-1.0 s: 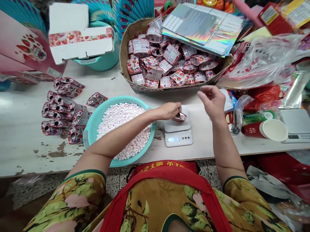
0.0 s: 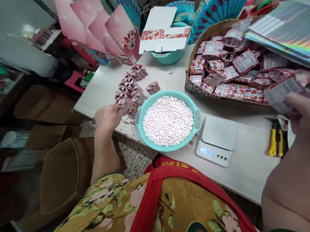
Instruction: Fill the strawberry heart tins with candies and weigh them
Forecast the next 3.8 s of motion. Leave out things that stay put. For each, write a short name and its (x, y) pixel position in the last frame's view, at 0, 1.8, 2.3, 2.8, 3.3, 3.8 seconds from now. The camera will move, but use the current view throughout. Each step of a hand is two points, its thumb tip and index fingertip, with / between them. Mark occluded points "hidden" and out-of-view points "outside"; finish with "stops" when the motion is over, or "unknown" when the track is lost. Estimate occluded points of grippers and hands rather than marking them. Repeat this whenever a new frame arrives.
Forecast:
strawberry heart tin: (125, 106) (130, 113) stops
strawberry heart tin: (282, 97) hidden (164, 118) (166, 118) (170, 120) (171, 121)

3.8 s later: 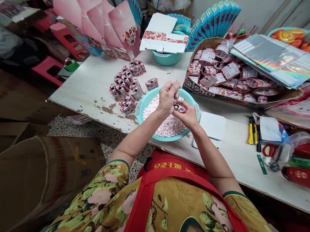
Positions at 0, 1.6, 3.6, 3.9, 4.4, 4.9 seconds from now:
strawberry heart tin: (180, 108) (214, 121) (214, 121) (214, 121) (214, 121) (216, 123)
strawberry heart tin: hidden (235, 78) (178, 102) (178, 103) (182, 103) (250, 120)
left hand: (178, 75)/(178, 86) (161, 91)/(164, 99) (176, 73)/(177, 80) (177, 71)/(178, 79) (173, 73)/(175, 76) (210, 125)/(218, 123)
right hand: (171, 111)/(172, 102) (222, 87)/(232, 74) (169, 105)/(171, 99) (169, 105)/(171, 99) (174, 106)/(176, 99) (247, 118)/(254, 114)

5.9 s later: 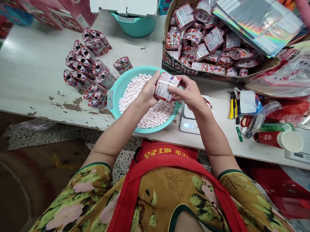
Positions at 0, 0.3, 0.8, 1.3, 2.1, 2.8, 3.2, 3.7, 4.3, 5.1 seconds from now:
strawberry heart tin: (167, 87) (181, 88) (236, 117) (234, 124) (235, 124) (205, 105) (205, 104) (205, 104) (98, 65) hidden
strawberry heart tin: (207, 104) (207, 104) (207, 104) (207, 104) (209, 105) (108, 69) (103, 98) (106, 97) hidden hidden
left hand: (164, 66)/(169, 75) (162, 77)/(163, 79) (181, 89)/(181, 88) (204, 102)/(205, 104) (201, 101)/(205, 100) (108, 71)/(92, 71) (119, 90)/(105, 87) (192, 99)/(201, 90) (108, 71)/(96, 53) (122, 86)/(119, 82)
right hand: (167, 88)/(169, 79) (181, 98)/(184, 83) (228, 120)/(240, 114) (227, 126)/(235, 121) (227, 126)/(235, 121) (202, 108)/(211, 100) (226, 105)/(229, 103) (240, 84)/(245, 82) unknown

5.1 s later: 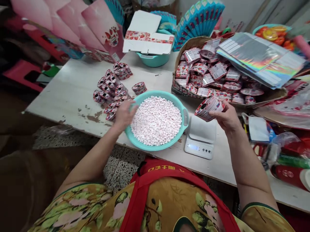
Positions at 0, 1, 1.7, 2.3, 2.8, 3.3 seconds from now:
strawberry heart tin: (209, 108) (171, 116) (164, 112) (165, 111) (166, 111) (167, 114)
left hand: (135, 106)/(133, 103) (149, 96)/(153, 100) (152, 85)/(151, 93) (159, 83)/(157, 92) (160, 79)/(162, 90) (158, 79)/(157, 89)
right hand: (212, 111)/(217, 101) (163, 122)/(166, 112) (157, 117)/(158, 110) (158, 116)/(160, 109) (158, 116)/(160, 110) (160, 118)/(163, 110)

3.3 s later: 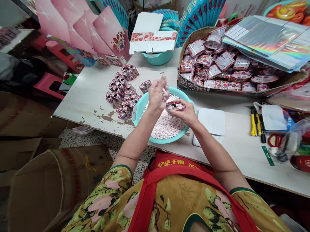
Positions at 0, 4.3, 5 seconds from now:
strawberry heart tin: (175, 107) (215, 119) (215, 119)
strawberry heart tin: hidden (172, 102) (182, 102)
right hand: (168, 111)/(170, 103) (163, 106)/(166, 100) (175, 105)/(180, 98)

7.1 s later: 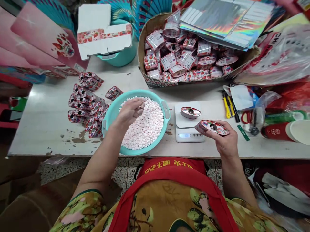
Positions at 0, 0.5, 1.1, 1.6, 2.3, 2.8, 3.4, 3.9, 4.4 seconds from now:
strawberry heart tin: (190, 113) (190, 113) (190, 113) (190, 113) (190, 113) (190, 113) (169, 82) hidden hidden
strawberry heart tin: (212, 128) (219, 131) (221, 130) (218, 128) (212, 123) (222, 128) (199, 111) (193, 111) (193, 111)
left hand: (146, 102)/(144, 101) (194, 104)/(193, 107) (191, 109)/(189, 109) unknown
right hand: (204, 131)/(211, 122) (214, 132)/(220, 125) (215, 131)/(223, 125) (213, 129)/(220, 123) (207, 124)/(214, 118) (217, 128)/(225, 122) (193, 115)/(200, 108) (221, 118)/(224, 116) (220, 121)/(222, 119)

